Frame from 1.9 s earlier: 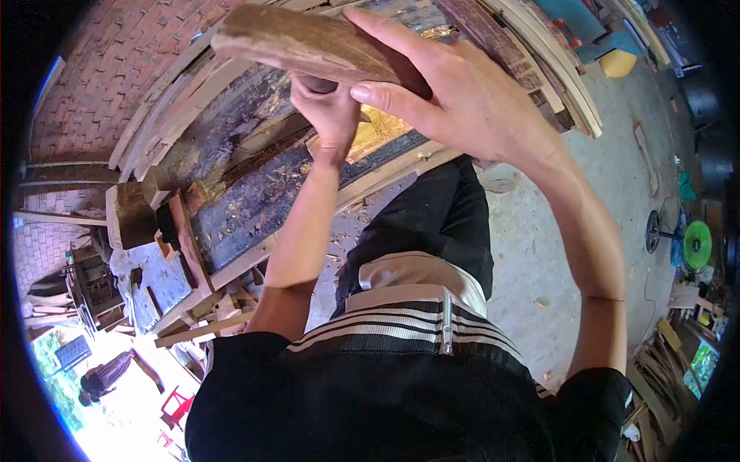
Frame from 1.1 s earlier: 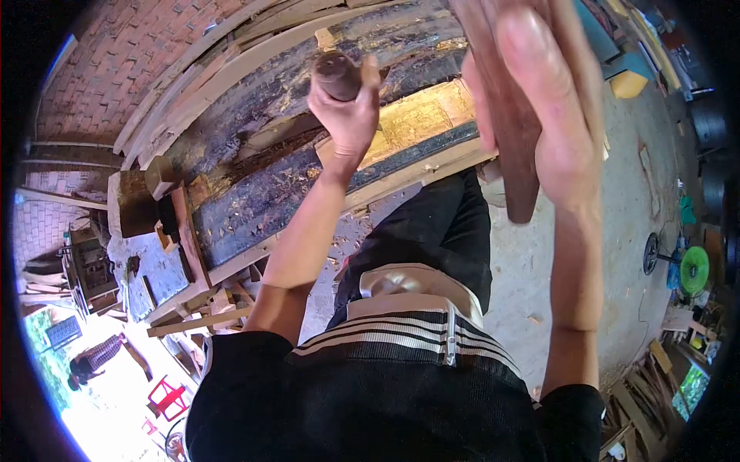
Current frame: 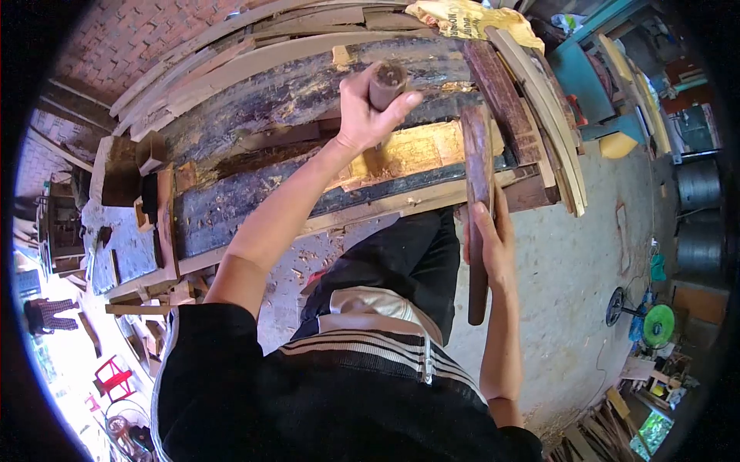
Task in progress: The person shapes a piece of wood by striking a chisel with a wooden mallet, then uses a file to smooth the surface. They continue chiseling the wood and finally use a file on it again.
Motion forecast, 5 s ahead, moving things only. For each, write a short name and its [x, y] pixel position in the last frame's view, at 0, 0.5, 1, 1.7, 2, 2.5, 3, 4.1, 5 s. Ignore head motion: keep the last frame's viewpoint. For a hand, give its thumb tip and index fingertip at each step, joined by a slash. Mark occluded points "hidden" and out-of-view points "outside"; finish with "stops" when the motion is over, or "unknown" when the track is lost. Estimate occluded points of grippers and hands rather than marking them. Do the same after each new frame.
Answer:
long wooden mallet: [479, 191] [478, 179] [491, 54] [470, 171] [476, 155] [425, 68] [482, 177] [480, 167] [447, 172]
narrow chisel with dark wooden handle: [385, 90] [378, 78] [391, 84] [374, 75] [395, 76] [390, 83] [347, 75] [353, 124] [324, 112]
left hand: [422, 97]/[400, 86] [410, 77]/[397, 75] [418, 88]/[404, 79] [402, 65]/[390, 70] [420, 72]/[411, 63] [424, 80]/[406, 62] [367, 40]/[359, 55] [386, 112]/[363, 107] [351, 87]/[338, 94]
right hand: [478, 202]/[484, 182] [475, 191]/[484, 169] [475, 72]/[494, 6] [465, 189]/[485, 157] [471, 175]/[489, 147] [433, 119]/[461, 54] [476, 192]/[495, 166] [467, 209]/[501, 162] [443, 199]/[470, 157]

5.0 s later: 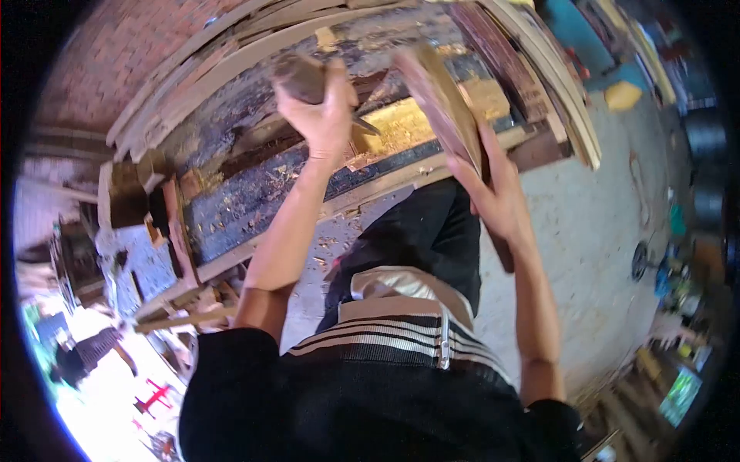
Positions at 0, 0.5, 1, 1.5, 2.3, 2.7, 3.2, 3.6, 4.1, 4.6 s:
long wooden mallet: [453, 133] [495, 47] [405, 70] [472, 132] [434, 74] [465, 131] [435, 62] [448, 86] [482, 187] [488, 192]
narrow chisel with dark wooden handle: [312, 90] [367, 77] [325, 76] [331, 81] [322, 86] [328, 84] [407, 110] [323, 78] [339, 134] [336, 145]
yellow curved wood piece: [402, 125] [402, 125] [402, 125] [402, 125] [402, 125] [402, 125] [402, 125] [402, 125] [421, 118] [439, 123]
left hand: [336, 61]/[324, 70] [394, 77]/[369, 60] [354, 67]/[329, 56] [358, 71]/[337, 64] [350, 69]/[329, 68] [354, 69]/[335, 65] [434, 110]/[415, 85] [344, 62]/[328, 57] [362, 151]/[342, 119] [372, 163]/[360, 156]
right hand: [453, 161]/[475, 114] [462, 98]/[504, 28] [419, 120]/[443, 45] [467, 157]/[485, 119] [434, 117]/[455, 47] [460, 159]/[482, 119] [464, 129]/[481, 46] [447, 144]/[474, 76] [479, 208]/[501, 182] [485, 225]/[510, 198]

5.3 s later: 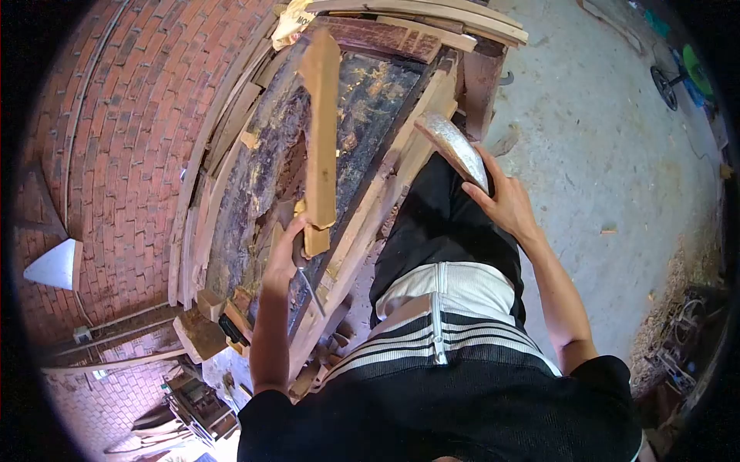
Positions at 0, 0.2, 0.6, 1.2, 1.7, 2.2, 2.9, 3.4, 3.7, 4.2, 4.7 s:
long wooden mallet: [458, 156] [460, 158] [435, 153] [382, 108] [381, 115] [383, 116] [388, 112] [388, 112] [386, 113] [231, 162] [306, 161]
narrow chisel with dark wooden handle: [301, 263] [295, 247] [293, 216] [216, 243] [223, 197] [243, 182] [233, 183] [231, 186] [241, 181] [266, 173] [220, 220]
yellow curved wood piece: [320, 139] [329, 150] [327, 144] [305, 174] stops
left hand: [298, 211]/[311, 209] [318, 225]/[315, 225] [311, 216]/[283, 195] [223, 221]/[219, 211] [225, 169]/[229, 180] [246, 164]/[242, 165] [235, 166]/[229, 163] [235, 167]/[232, 168] [244, 168]/[238, 171] [272, 159]/[249, 164] [214, 200]/[217, 205]
right hand: [467, 187]/[480, 148] [469, 187]/[483, 149] [446, 184]/[459, 147] [390, 131]/[395, 90] [386, 133]/[388, 92] [384, 134]/[389, 95] [389, 132]/[398, 95] [389, 133]/[402, 99] [385, 134]/[400, 104] [258, 195]/[236, 139] [315, 199]/[321, 139]

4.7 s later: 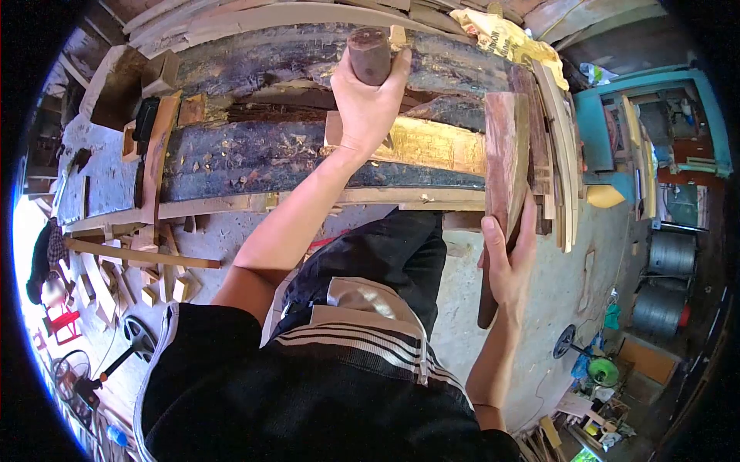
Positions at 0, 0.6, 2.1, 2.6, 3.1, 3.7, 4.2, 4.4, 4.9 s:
long wooden mallet: [504, 185] [620, 210] [521, 198] [546, 166] [513, 156] [514, 213] [522, 158] [505, 130] [506, 153]
narrow chisel with dark wooden handle: [371, 67] [469, 150] [436, 71] [443, 84] [397, 79] [356, 131] [296, 141] [269, 157] [284, 144]
yellow curved wood piece: [422, 142] [422, 142] [422, 142] [422, 142] [422, 142] [435, 146] [389, 155] [373, 159] [369, 157]
left hand: [408, 57]/[394, 58] [478, 162]/[476, 135] [473, 86]/[457, 66] [473, 97]/[457, 79] [432, 76]/[418, 80] [367, 153]/[364, 107] [306, 163]/[309, 114] [300, 165]/[299, 122] [299, 162]/[307, 115]
right hand: [487, 217]/[516, 185] [508, 201]/[537, 157] [504, 227]/[532, 201] [532, 210]/[557, 172] [503, 194]/[538, 150] [506, 227]/[522, 215] [518, 171]/[535, 158] [505, 149]/[517, 137] [452, 195]/[461, 145]

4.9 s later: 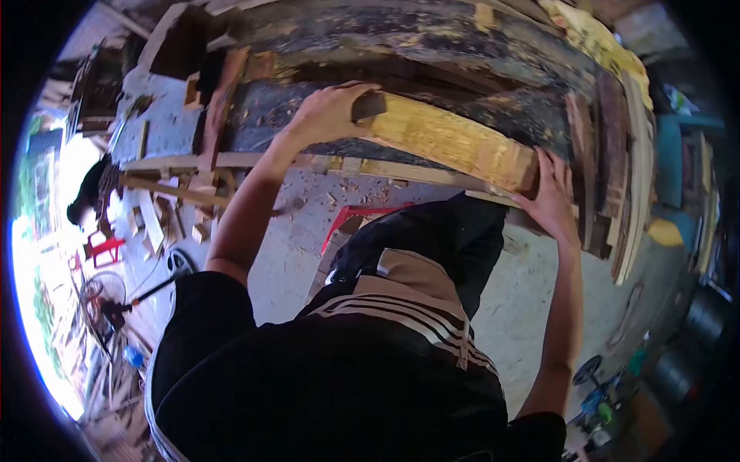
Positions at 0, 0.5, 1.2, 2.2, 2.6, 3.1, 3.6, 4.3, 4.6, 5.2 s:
narrow chisel with dark wooden handle: [353, 111] [340, 113] [378, 70] [482, 141] [513, 290] [495, 246] [452, 208] [455, 189] [452, 186] [458, 233]
yellow curved wood piece: [442, 139] [459, 127] [474, 144] [501, 144] [501, 144] [501, 144] [495, 143] [500, 141] [501, 140] [496, 134]
left hand: [367, 131]/[380, 84] [373, 123]/[384, 77] [404, 90]/[394, 55] [543, 234]/[535, 191] [505, 348]/[506, 361] [453, 229]/[494, 197] [428, 168]/[430, 111] [435, 158]/[439, 104] [443, 157]/[445, 105] [444, 180]/[466, 142]
right hand: [520, 196]/[540, 146] [535, 190]/[565, 158] [510, 223]/[553, 192] [517, 245]/[546, 210] [523, 265]/[511, 239] [526, 245]/[507, 228] [452, 239]/[477, 211] [452, 230]/[470, 197] [456, 228]/[471, 194] [475, 225]/[482, 197]

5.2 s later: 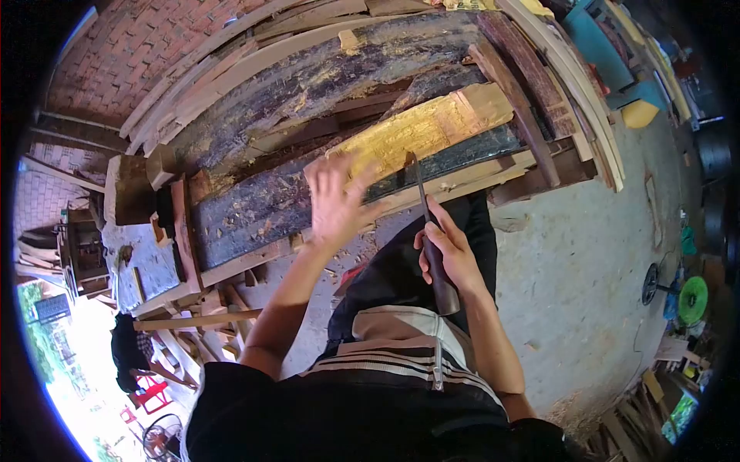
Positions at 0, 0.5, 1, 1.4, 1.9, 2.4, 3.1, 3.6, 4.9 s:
narrow chisel with dark wooden handle: [432, 243] [451, 257] [417, 264] [290, 156] [249, 173] [225, 184] stops
wide flat chisel with lighter handle: hidden hidden hidden hidden hidden [538, 109] [538, 109] [538, 109] [553, 153]
left hand: [383, 204]/[375, 160] [416, 277]/[436, 245] [426, 264]/[444, 247] [315, 179]/[331, 168] [242, 201]/[255, 181] [252, 186]/[262, 171] [307, 177]/[317, 158] [329, 181]/[311, 152] [338, 161]/[328, 137]
right hand: [427, 227]/[424, 198] [458, 218]/[439, 199] [445, 229]/[428, 206] [488, 211]/[479, 197] [467, 207]/[458, 195] [634, 457]/[632, 444] [649, 385]/[629, 395] [657, 188]/[642, 168] [599, 216]/[583, 215]

